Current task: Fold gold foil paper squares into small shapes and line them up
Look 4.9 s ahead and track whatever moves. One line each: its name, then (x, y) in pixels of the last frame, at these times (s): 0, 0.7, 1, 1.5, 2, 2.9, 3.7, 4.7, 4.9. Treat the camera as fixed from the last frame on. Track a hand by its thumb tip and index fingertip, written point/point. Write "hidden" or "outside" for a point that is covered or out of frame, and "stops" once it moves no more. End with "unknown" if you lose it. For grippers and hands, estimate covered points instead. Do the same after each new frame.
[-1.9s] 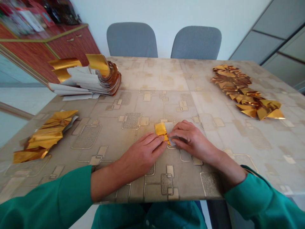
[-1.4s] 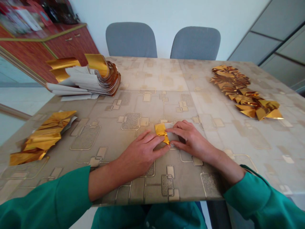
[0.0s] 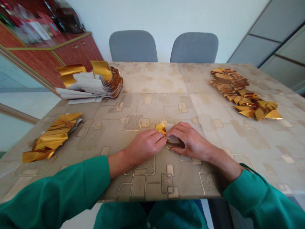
small gold foil paper piece: (164, 132) (162, 136) (162, 136) (162, 136) (162, 136) (162, 136) (161, 136) (162, 136) (164, 139)
left hand: (164, 141)/(163, 140) (160, 160)/(166, 149) (160, 160)/(167, 146) (161, 161)/(167, 150) (160, 160)/(167, 150) (161, 161)/(167, 151) (158, 161)/(159, 146) (164, 161)/(165, 147) (161, 157)/(162, 145)
right hand: (171, 147)/(167, 139) (169, 142)/(171, 143) (170, 142)/(171, 143) (169, 141)/(171, 143) (170, 140)/(171, 139) (167, 139)/(168, 139) (166, 149)/(164, 150) (168, 142)/(159, 138) (167, 140)/(161, 137)

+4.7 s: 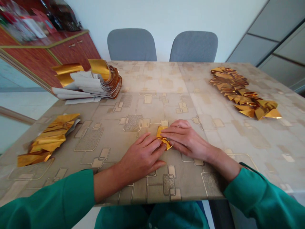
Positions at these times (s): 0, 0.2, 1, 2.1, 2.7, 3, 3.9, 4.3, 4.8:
left hand: (165, 162)/(166, 147) (162, 158)/(163, 146) (159, 144)/(158, 139) (159, 147)/(159, 143) (160, 150)/(158, 145) (160, 148)/(157, 144) (160, 145)/(157, 146) (160, 145)/(157, 143) (158, 143)/(155, 146)
right hand: (169, 143)/(161, 138) (169, 140)/(163, 137) (172, 135)/(171, 136) (165, 152)/(159, 143) (166, 144)/(160, 138) (168, 151)/(162, 143) (166, 147)/(169, 149) stops

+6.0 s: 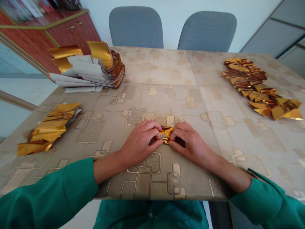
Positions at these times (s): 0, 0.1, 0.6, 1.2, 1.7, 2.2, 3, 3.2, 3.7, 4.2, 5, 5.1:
left hand: (161, 139)/(158, 142) (161, 139)/(158, 142) (161, 140)/(158, 143) (161, 139)/(158, 142) (161, 138)/(158, 140) (158, 144)/(162, 139) (155, 152)/(161, 146) (152, 152)/(158, 146) (165, 144)/(164, 142) (159, 146)/(162, 145) (154, 153)/(165, 148) (155, 154)/(165, 149)
right hand: (171, 141)/(174, 144) (171, 141)/(174, 145) (170, 142)/(173, 145) (171, 141)/(174, 145) (171, 142)/(168, 142) (170, 143)/(169, 146) (170, 142)/(170, 146) (170, 142)/(169, 146) (173, 139)/(170, 142) (176, 144)/(170, 143) (173, 150)/(172, 152) (174, 150)/(173, 152)

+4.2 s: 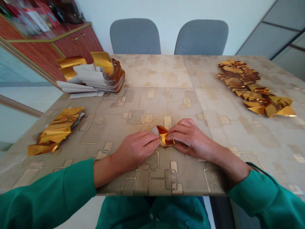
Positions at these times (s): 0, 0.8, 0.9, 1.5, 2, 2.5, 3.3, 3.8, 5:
left hand: (157, 144)/(159, 144) (152, 152)/(163, 147) (153, 153)/(163, 147) (152, 150)/(161, 143) (152, 153)/(162, 147) (151, 155)/(162, 149) (148, 156)/(162, 151) (148, 154)/(157, 146) (159, 156)/(164, 148)
right hand: (173, 143)/(167, 142) (171, 148)/(169, 150) (171, 149)/(170, 150) (171, 148)/(170, 150) (172, 152)/(170, 149) (167, 154)/(170, 153) (166, 151)/(165, 150) (165, 153)/(161, 149) (174, 151)/(168, 149)

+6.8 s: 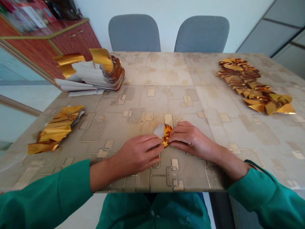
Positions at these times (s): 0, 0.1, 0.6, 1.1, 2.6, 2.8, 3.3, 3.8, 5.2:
left hand: (161, 157)/(165, 148) (159, 162)/(164, 148) (160, 167)/(164, 148) (161, 168)/(165, 148) (164, 158)/(168, 148) (164, 160)/(168, 149) (164, 151)/(166, 147) (160, 148)/(164, 146) (154, 147)/(162, 143)
right hand: (170, 145)/(167, 145) (169, 144)/(168, 144) (166, 140)/(169, 141) (164, 139)/(170, 139) (172, 134)/(173, 126) (172, 134)/(173, 125) (171, 136)/(170, 125) (172, 135)/(172, 136) (163, 139)/(168, 139)

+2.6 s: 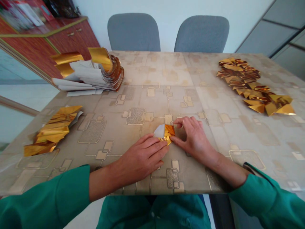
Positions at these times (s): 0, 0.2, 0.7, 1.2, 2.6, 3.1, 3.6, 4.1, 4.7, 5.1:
left hand: (164, 160)/(168, 149) (164, 161)/(168, 150) (165, 152)/(166, 148) (160, 149)/(164, 147) (154, 149)/(162, 144) (144, 144)/(154, 141) (148, 143)/(154, 138) (155, 143)/(158, 139) (159, 145)/(158, 141) (156, 144)/(158, 142)
right hand: (172, 135)/(173, 126) (172, 135)/(174, 126) (171, 137)/(171, 126) (172, 136)/(172, 137) (164, 140)/(169, 140) (164, 141)/(169, 140) (164, 141)/(168, 142) (169, 140)/(165, 140) (169, 140)/(168, 141) (169, 139)/(171, 137)

